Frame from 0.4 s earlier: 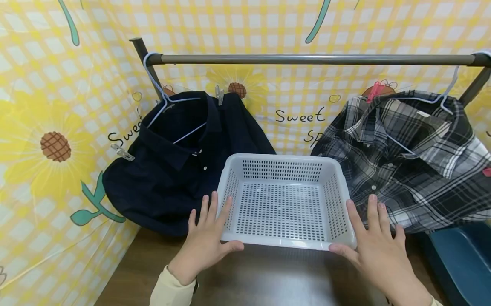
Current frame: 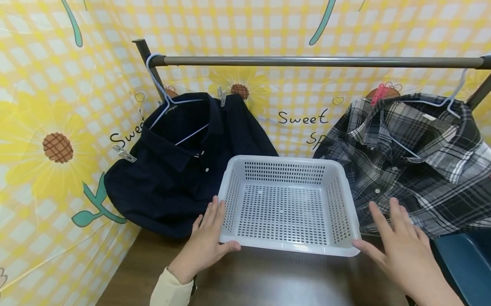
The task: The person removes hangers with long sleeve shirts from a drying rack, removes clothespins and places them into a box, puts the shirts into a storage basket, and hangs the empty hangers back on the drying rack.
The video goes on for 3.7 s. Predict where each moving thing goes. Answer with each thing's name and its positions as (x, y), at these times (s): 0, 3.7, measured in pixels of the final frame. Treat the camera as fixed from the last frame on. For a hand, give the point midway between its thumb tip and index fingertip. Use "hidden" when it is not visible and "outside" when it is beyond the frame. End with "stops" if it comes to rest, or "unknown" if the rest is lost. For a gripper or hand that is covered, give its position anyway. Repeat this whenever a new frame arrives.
white perforated plastic basket: (288, 205) (291, 223)
black and white plaid shirt: (410, 168) (384, 161)
light blue wire hanger: (436, 117) (369, 117)
red clothespin: (378, 94) (312, 115)
left hand: (224, 222) (222, 241)
right hand: (353, 219) (443, 139)

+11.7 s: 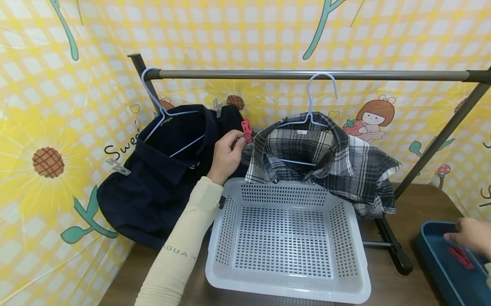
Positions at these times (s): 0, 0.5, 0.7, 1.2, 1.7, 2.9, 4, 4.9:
black and white plaid shirt: (321, 163) (321, 163) (321, 163) (317, 157) (328, 154) (328, 161) stops

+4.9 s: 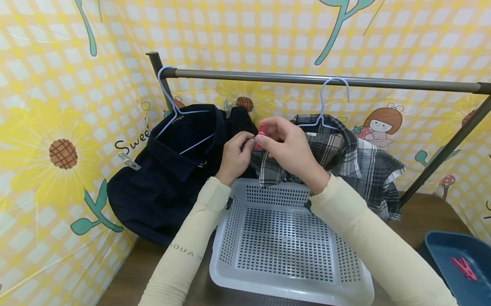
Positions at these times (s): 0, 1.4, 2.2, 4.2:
black and white plaid shirt: (338, 164) (324, 161) (328, 166) (330, 166)
red clothespin: (261, 138) (334, 161) (398, 191) (454, 274)
right hand: (250, 131) (318, 158) (380, 187) unknown

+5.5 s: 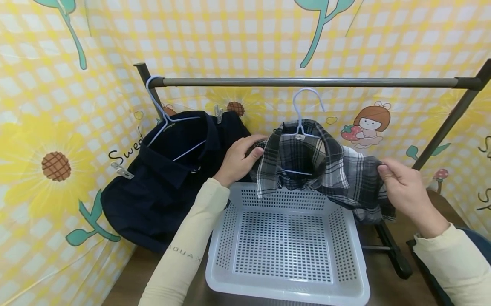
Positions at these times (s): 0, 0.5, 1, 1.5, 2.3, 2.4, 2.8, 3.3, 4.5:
black and white plaid shirt: hidden (315, 171) (312, 173) (323, 174) (319, 171) (317, 171) (332, 173) (328, 173) (320, 178)
light blue wire hanger: hidden (293, 147) (286, 151) (282, 150) (290, 151) (290, 151) (304, 153) (301, 151) (327, 141)

